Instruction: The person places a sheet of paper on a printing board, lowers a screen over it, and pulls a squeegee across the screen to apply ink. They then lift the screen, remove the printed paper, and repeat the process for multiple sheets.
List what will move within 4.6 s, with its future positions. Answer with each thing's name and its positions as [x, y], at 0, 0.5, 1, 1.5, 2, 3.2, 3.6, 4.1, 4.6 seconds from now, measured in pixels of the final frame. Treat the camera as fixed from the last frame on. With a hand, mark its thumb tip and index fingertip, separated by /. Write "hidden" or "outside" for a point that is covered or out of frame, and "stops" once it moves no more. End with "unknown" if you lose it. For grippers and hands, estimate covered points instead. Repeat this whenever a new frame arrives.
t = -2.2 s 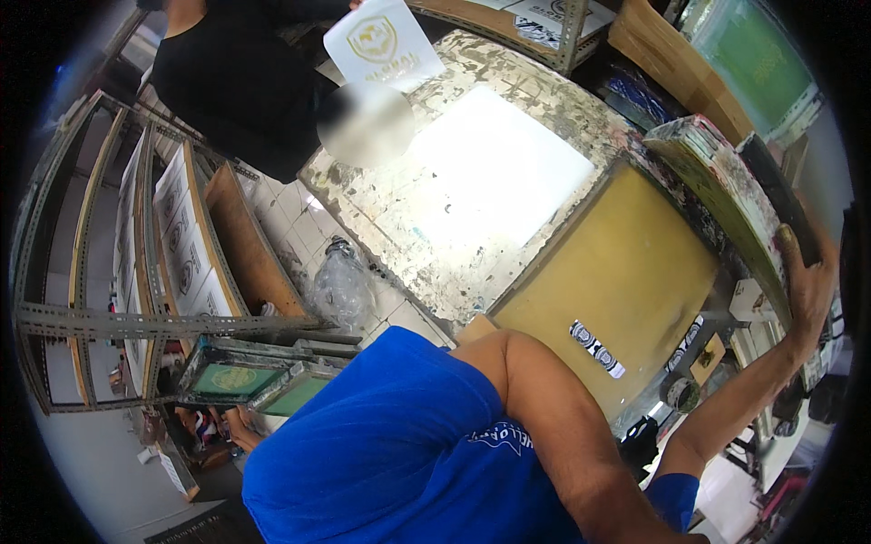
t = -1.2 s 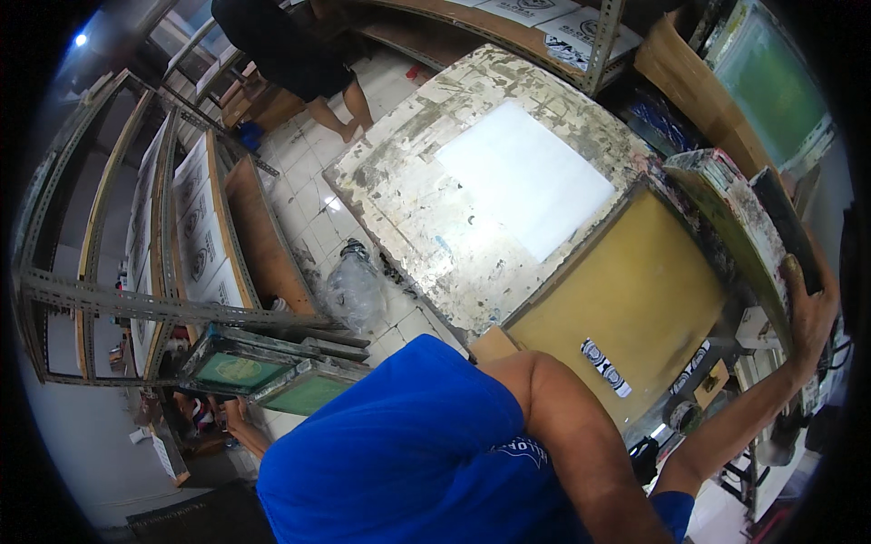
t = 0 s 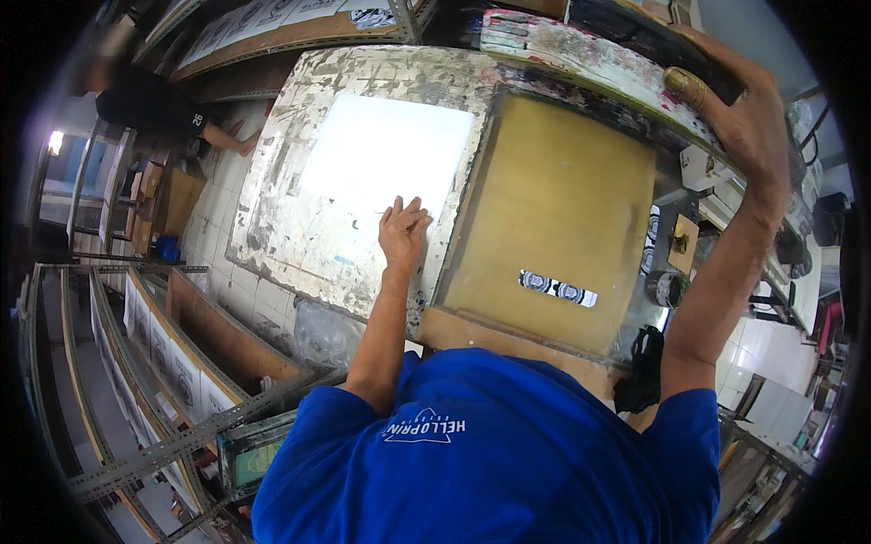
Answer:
paint-stained printing screen frame: [619, 75] [619, 70] [640, 88] [658, 99] [651, 104] [579, 198] [577, 194] [579, 196] [589, 188]
black squeegee: [651, 41] [660, 45] [644, 46] [628, 37] [611, 40] [566, 266] [593, 172] [598, 144] [591, 263]
white sheet of paper: [389, 155] [407, 153] [545, 194] [581, 216] [581, 219] hidden hidden hidden hidden
left hand: [430, 219]/[425, 209] [452, 207]/[452, 194] [546, 242]/[557, 209] [579, 267]/[599, 233] [578, 272]/[599, 240] [486, 292]/[463, 252] [486, 296]/[463, 254] [484, 297]/[463, 256] [490, 285]/[459, 241]
right hand: [679, 85]/[677, 38] [667, 86]/[682, 34] [665, 73]/[670, 26] [667, 68]/[669, 28] [661, 71]/[664, 31] [555, 278]/[550, 237] [587, 182]/[578, 145] [586, 147]/[578, 122] [581, 269]/[572, 238]

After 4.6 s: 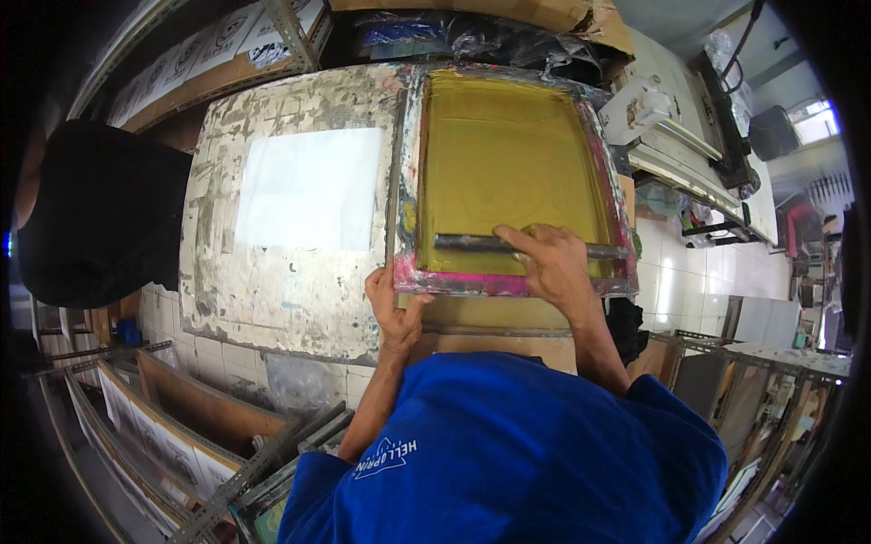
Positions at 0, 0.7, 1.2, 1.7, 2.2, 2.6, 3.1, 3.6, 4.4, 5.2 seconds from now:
paint-stained printing screen frame: [509, 174] [546, 83] [544, 79] [517, 75] [514, 65] [518, 67] [518, 70] stops
black squeegee: [528, 248] [548, 38] [546, 31] [540, 31] [541, 22] [544, 25] stops
white sheet of paper: hidden [519, 208] [532, 203] [347, 206] [239, 176] [239, 176] hidden hidden hidden hidden
left hand: [435, 294]/[393, 259] [433, 248]/[413, 240] [422, 220]/[401, 205] [269, 262]/[243, 261] [361, 240]/[344, 226] [366, 236]/[354, 229] [358, 231]/[353, 230] [343, 230]/[341, 230] [320, 233]/[321, 224] [315, 223]/[315, 241]
right hand: [520, 255]/[503, 228] [560, 69]/[567, 10] [562, 55]/[556, 5] [562, 64]/[558, 13] [555, 60]/[559, 2] [557, 63]/[558, 10] [555, 66]/[557, 17] [551, 66]/[553, 12] [548, 73]/[558, 17] [555, 74]/[556, 19]

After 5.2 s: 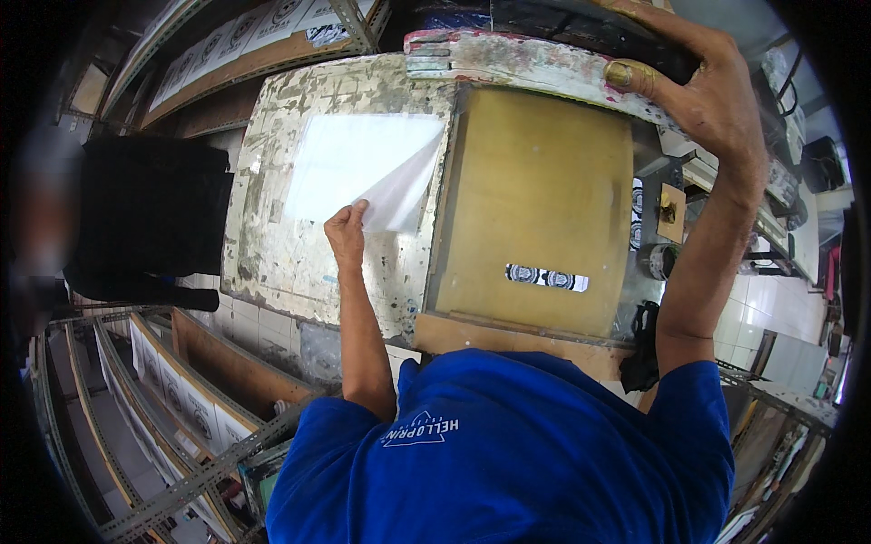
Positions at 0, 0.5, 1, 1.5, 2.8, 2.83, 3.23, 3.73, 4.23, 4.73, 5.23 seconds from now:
paint-stained printing screen frame: [569, 71] [570, 77] [596, 84] [601, 87] [555, 184] [556, 184] [558, 180] [559, 181] [579, 158] [610, 69] [608, 67]
black squeegee: [599, 30] [599, 36] [595, 38] [590, 42] [559, 222] [561, 212] [568, 118] [572, 181] [600, 202] [581, 18] [568, 14]
white sheet of paper: [370, 171] [443, 187] [551, 188] [555, 207] hidden hidden hidden hidden [526, 259] [557, 208] [567, 202]
left hand: [365, 202]/[364, 219] [481, 235]/[468, 211] [555, 231]/[563, 198] [560, 253]/[568, 221] [479, 296]/[445, 254] [478, 297]/[446, 254] [481, 298]/[447, 254] [479, 296]/[442, 256] [477, 231]/[416, 184] [478, 239]/[461, 231] [476, 212]/[457, 194]
right hand: [610, 76]/[613, 20] [601, 82]/[611, 20] [612, 67]/[614, 17] [617, 70]/[618, 25] [554, 234]/[541, 195] [555, 224]/[543, 186] [565, 127]/[549, 96] [562, 184]/[547, 161] [569, 239]/[588, 176] [613, 42]/outside [613, 40]/outside

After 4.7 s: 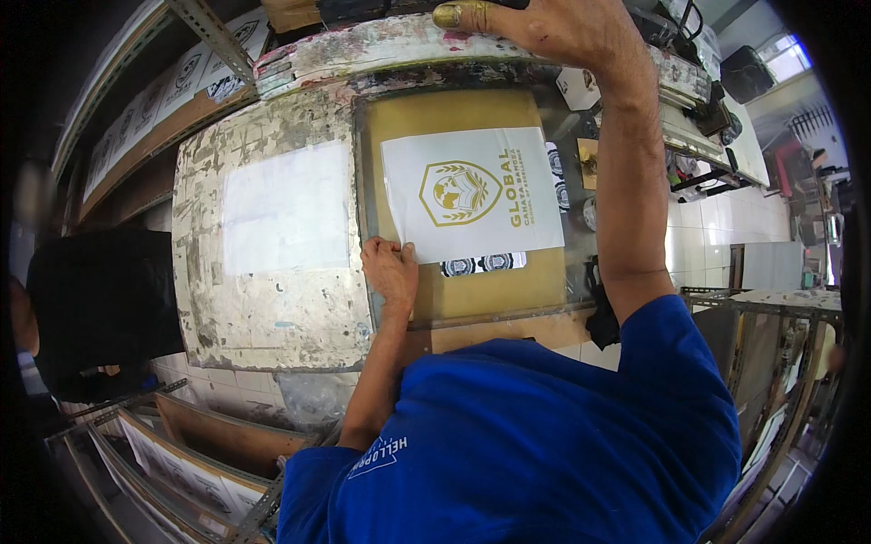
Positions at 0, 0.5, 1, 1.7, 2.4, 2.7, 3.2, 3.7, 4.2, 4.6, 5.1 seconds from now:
paint-stained printing screen frame: [463, 44] [461, 42] [427, 43] [422, 36] [420, 38] [419, 43] [450, 42] [447, 43] [459, 82] [469, 164] [466, 171]
black squeegee: [422, 5] [409, 6] [462, 3] outside outside [491, 0] [378, 10] [397, 26] [417, 43] [491, 209] [491, 244]
white sheet of paper: [472, 194] [469, 186] [310, 223] [178, 232] [178, 232] hidden hidden hidden hidden hidden hidden
white sheet of paper: [286, 209] [286, 209] [286, 209] [286, 209] [283, 209] [378, 210] [463, 182] [471, 195] stops
left hand: [409, 247]/[390, 244] [395, 222]/[372, 210] [254, 291]/[233, 294] [349, 252]/[337, 245] [319, 228]/[316, 228] [418, 244]/[402, 220] [492, 223]/[493, 192] [500, 240]/[501, 210] [474, 216]/[432, 167] [412, 284]/[359, 246] [421, 297]/[383, 267]
right hand: [455, 16]/outside [455, 15]/outside [460, 23]/outside [460, 19]/outside [459, 19]/outside [461, 24]/outside [451, 12]/outside [446, 19]/outside [458, 60]/[461, 12] [481, 217]/[471, 187] [479, 256]/[460, 224]

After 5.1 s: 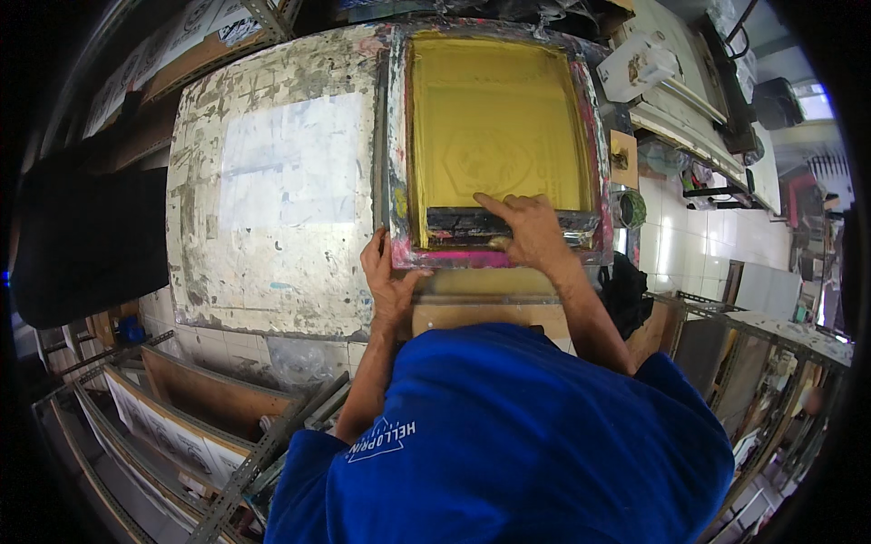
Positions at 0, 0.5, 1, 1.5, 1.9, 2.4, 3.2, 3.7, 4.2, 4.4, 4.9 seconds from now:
paint-stained printing screen frame: [495, 144] [495, 142] [496, 141] [497, 139] [520, 113] [540, 27] [538, 33] [515, 28] [498, 16] stops
black squeegee: [512, 224] [504, 131] [503, 70] [515, 195] [551, 161] outside outside outside outside stops
white sheet of paper: [502, 170] [502, 170] [502, 170] [502, 170] [502, 170] [496, 169] [504, 170] [430, 160] [259, 222] [165, 65] [165, 65]
left hand: [429, 270]/[393, 234] [428, 278]/[393, 240] [432, 277]/[394, 241] [428, 272]/[386, 238] [408, 210]/[327, 172] [427, 219]/[404, 210] [428, 201]/[413, 198] [333, 194]/[310, 191] [231, 257]/[207, 265] [311, 218]/[289, 208] [350, 195]/[346, 190]
right hand: [497, 235]/[483, 199] [502, 144]/[482, 108] [496, 73]/[476, 51] [510, 203]/[490, 177] [521, 205]/[534, 131] outside outside [554, 6]/outside [556, 9]/outside [553, 5]/outside [547, 5]/outside

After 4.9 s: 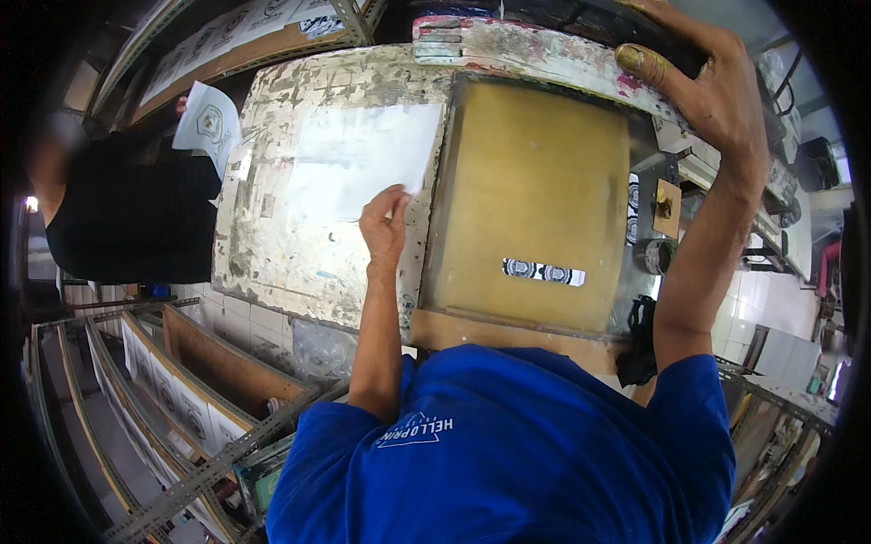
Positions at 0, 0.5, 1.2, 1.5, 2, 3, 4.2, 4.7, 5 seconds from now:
paint-stained printing screen frame: [572, 60] [585, 71] [605, 79] [605, 82] [607, 108] [551, 177] [552, 181] [569, 175] [585, 144]
black squeegee: [602, 20] [644, 45] [648, 52] [639, 56] [661, 99] [556, 224] [561, 63] stops
white sheet of paper: [365, 163] [493, 179] [551, 199] [550, 202] [552, 210] stops
left hand: [410, 202]/[407, 197] [515, 224]/[518, 194] [582, 250]/[587, 220] [580, 257]/[587, 228] [549, 224]/[534, 177] [473, 289]/[444, 252] [472, 296]/[438, 258] [473, 267]/[428, 226] [469, 167]/[431, 143]
right hand: [615, 60]/[630, 4] [617, 58]/[621, 16] [619, 46]/[625, 4] [615, 45]/[621, 9] [616, 82]/[613, 34] [547, 240]/[536, 201] [576, 89]/[572, 45] [590, 293]/[595, 228] [638, 220]/[656, 159]

